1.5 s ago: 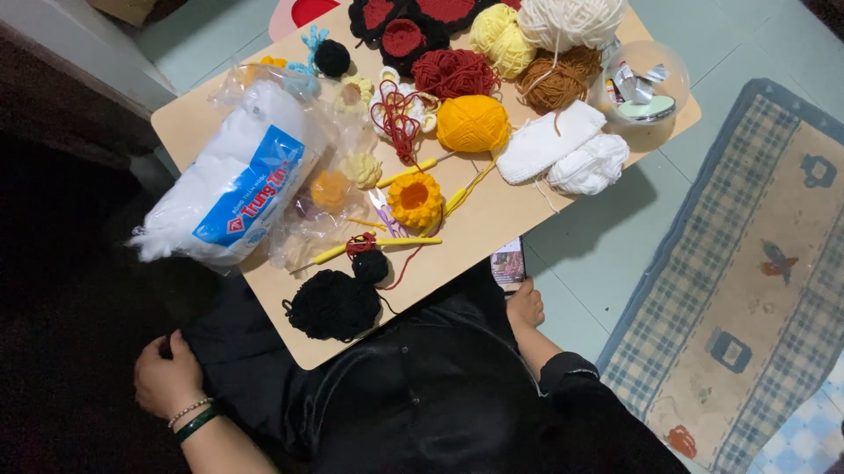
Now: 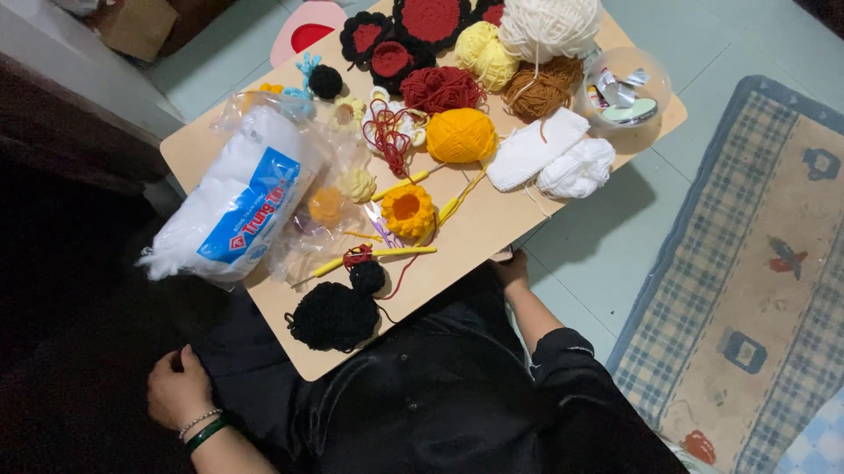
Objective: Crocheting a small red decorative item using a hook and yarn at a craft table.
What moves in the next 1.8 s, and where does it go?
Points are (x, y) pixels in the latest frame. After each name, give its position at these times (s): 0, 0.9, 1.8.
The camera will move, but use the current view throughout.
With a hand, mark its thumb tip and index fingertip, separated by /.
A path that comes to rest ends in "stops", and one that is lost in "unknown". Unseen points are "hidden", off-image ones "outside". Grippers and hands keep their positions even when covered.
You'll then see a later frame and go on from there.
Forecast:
left hand: (186, 348)/(177, 356) (188, 347)/(183, 354) outside/(4, 431)
right hand: (483, 255)/(497, 258) (499, 249)/(523, 254) (641, 372)/(590, 321)

